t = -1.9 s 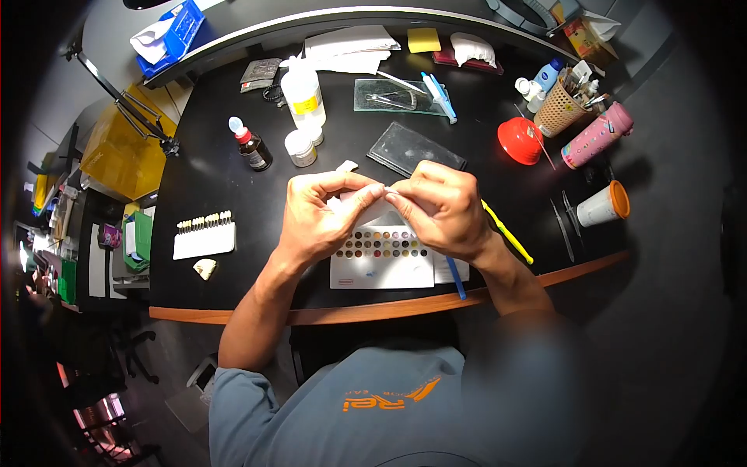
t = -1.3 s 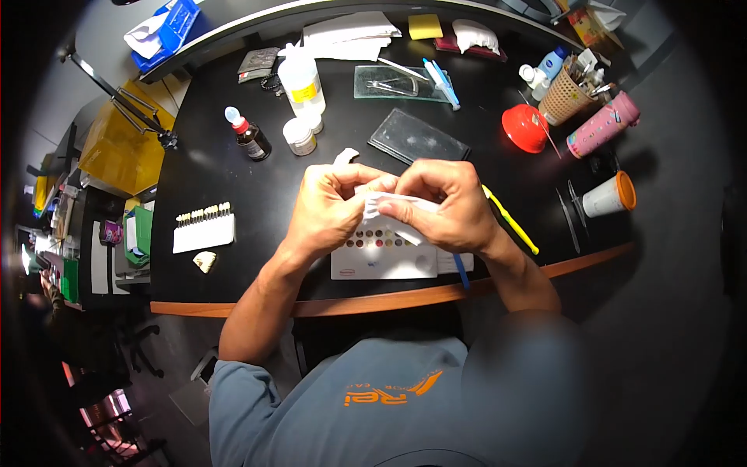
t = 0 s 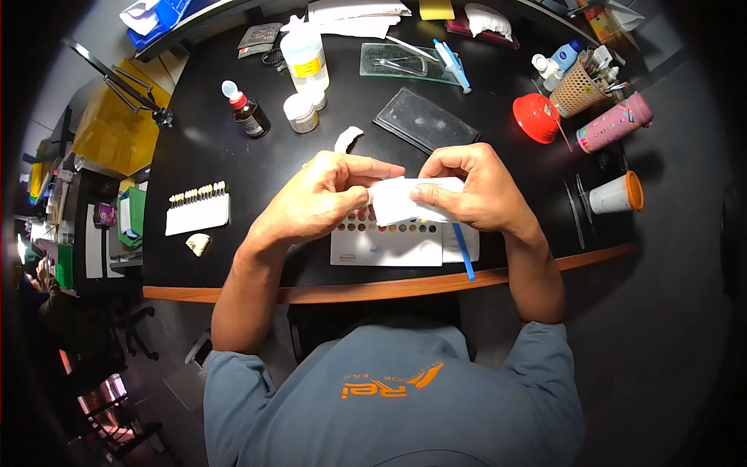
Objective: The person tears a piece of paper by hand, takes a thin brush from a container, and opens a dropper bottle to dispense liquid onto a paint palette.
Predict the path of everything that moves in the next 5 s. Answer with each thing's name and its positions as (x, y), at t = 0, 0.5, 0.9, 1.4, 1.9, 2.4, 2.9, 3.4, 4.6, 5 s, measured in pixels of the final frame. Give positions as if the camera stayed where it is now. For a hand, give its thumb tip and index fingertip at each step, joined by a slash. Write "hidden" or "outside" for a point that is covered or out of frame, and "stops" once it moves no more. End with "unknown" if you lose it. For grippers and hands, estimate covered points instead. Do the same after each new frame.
white tissue paper: (406, 198) (405, 203) (398, 191) (371, 172) (404, 191) (407, 191) (401, 186) (390, 198) (407, 166) (434, 130)
left hand: (361, 205)/(399, 176) (362, 199)/(399, 176) (387, 187)/(401, 172) (370, 157)/(380, 148) (401, 185)/(404, 148) (397, 178)/(400, 180) (391, 169)/(390, 172) (395, 170)/(396, 167) (395, 162)/(411, 164) (398, 181)/(405, 162)
right hand: (415, 194)/(423, 189) (408, 198)/(419, 194) (403, 194)/(410, 186) (418, 263)/(425, 250) (383, 212)/(426, 165) (389, 205)/(416, 160) (405, 179)/(415, 173) (397, 199)/(396, 185) (403, 171)/(413, 159) (452, 122)/(468, 97)

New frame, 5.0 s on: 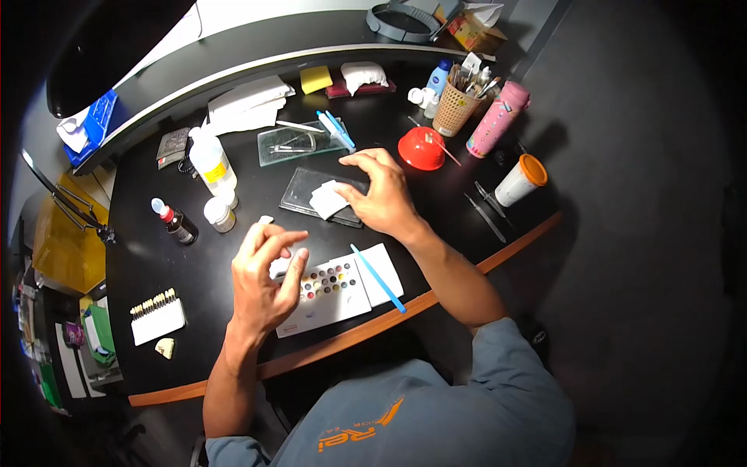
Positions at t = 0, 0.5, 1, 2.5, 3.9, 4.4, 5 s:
thin dark paintbrush: hidden hidden hidden hidden (317, 237) (392, 247) (392, 260)
left hand: (302, 253)/(303, 237) (301, 263)/(304, 259) (298, 266)/(303, 259) (297, 266)/(299, 262) (318, 270)/(316, 301) (247, 232)/(278, 253) (251, 233)/(281, 253)
right hand: (339, 188)/(346, 161) (497, 55)/(498, 53) (471, 74)/(474, 77) (459, 73)/(459, 62) (327, 250)/(304, 238) (358, 262)/(361, 262) (366, 268)/(364, 267)

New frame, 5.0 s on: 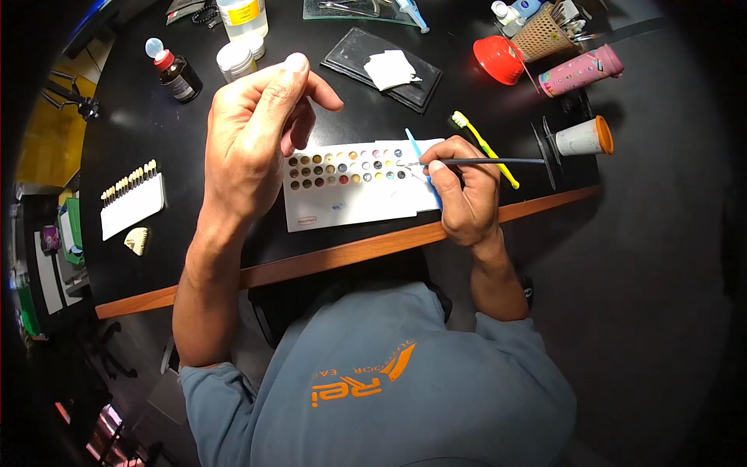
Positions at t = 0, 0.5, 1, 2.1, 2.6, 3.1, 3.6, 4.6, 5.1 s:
thin dark paintbrush: (473, 162) (481, 161) (485, 201) (484, 195) (495, 79) (464, 76) (450, 57) (397, 80) (376, 80)
blue plastic spatula: (424, 167) (424, 167) (424, 167) (445, 172) (436, 60) (418, 74) hidden hidden hidden
amber glass bottle: (180, 81) (180, 81) (180, 81) (180, 81) (180, 81) (175, 78) (241, 57) (262, 76) (289, 84)
dropper with red cap: (162, 58) (162, 58) (162, 58) (162, 58) (162, 58) (167, 58) (247, 25) (271, 44) (302, 53)
left hand: (302, 60)/(336, 106) (305, 63)/(335, 108) (307, 61)/(326, 96) (100, 70)/(115, 70) (178, 71)/(128, 68) (198, 67)/(168, 64) (282, 47)/(241, 30) (293, 76)/(266, 57) (311, 88)/(288, 65)
right hand: (436, 163)/(430, 160) (444, 162)/(437, 163) (462, 183)/(464, 178) (455, 186)/(458, 180) (444, 76)/(454, 74) (428, 61)/(439, 71) (348, 40)/(388, 58) (407, 65)/(391, 53) (342, 57)/(391, 64)

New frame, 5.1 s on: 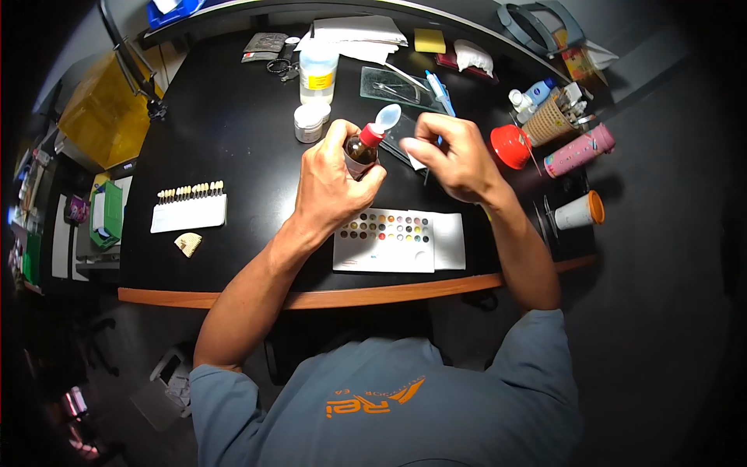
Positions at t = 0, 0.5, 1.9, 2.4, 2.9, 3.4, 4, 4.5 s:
amber glass bottle: (360, 155) (373, 199) (372, 175) (365, 170) stops
dropper with red cap: (372, 134) (398, 174) (458, 116) (482, 201) (472, 215) (476, 213) (472, 215) (483, 211)
left hand: (375, 162)/(361, 141) (381, 238)/(400, 202) (383, 196)/(375, 181) (377, 190)/(373, 178) (384, 189)/(375, 170) (378, 188)/(368, 172) (379, 189)/(369, 164) (384, 191)/(375, 170)
right hand: (403, 146)/(432, 155) (360, 181)/(386, 180) (470, 96)/(473, 76) (498, 190)/(498, 177) (482, 206)/(489, 191) (488, 205)/(492, 189) (483, 205)/(488, 190) (495, 201)/(500, 186)

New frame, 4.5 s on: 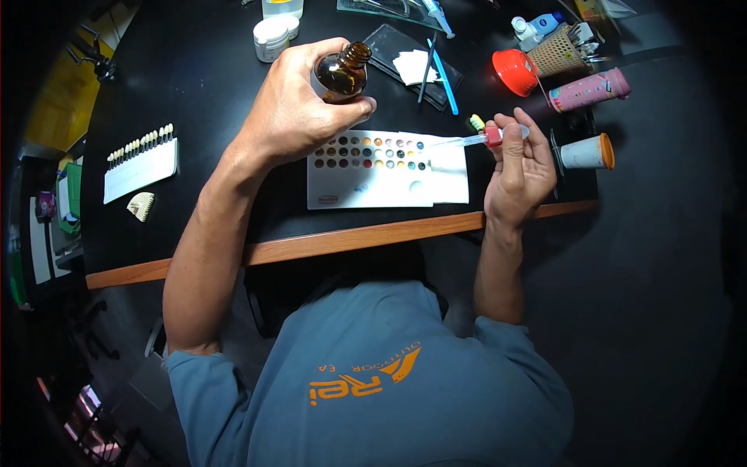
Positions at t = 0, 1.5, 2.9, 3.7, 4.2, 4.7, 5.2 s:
thin dark paintbrush: (427, 69) (427, 69) (427, 69) (447, 55) (502, 188) (494, 179) (497, 196)
amber glass bottle: (340, 76) (357, 89) (212, 16) (210, 44) (221, 47) stops
dropper with red cap: (494, 137) (365, 60) outside (204, 23) stops
left hand: (369, 106)/(356, 81) (379, 127)/(368, 87) (247, 13)/(235, 3) (235, 38)/(199, 35) (212, 45)/(170, 20) (203, 38)/(186, 9) (203, 35)/(191, 5)
right hand: (510, 125)/(516, 109) (368, 67)/(363, 20) (467, 43)/(467, 42) (458, 46)/(456, 41) (489, 178)/(490, 174) (468, 164)/(468, 172) (484, 186)/(488, 184)

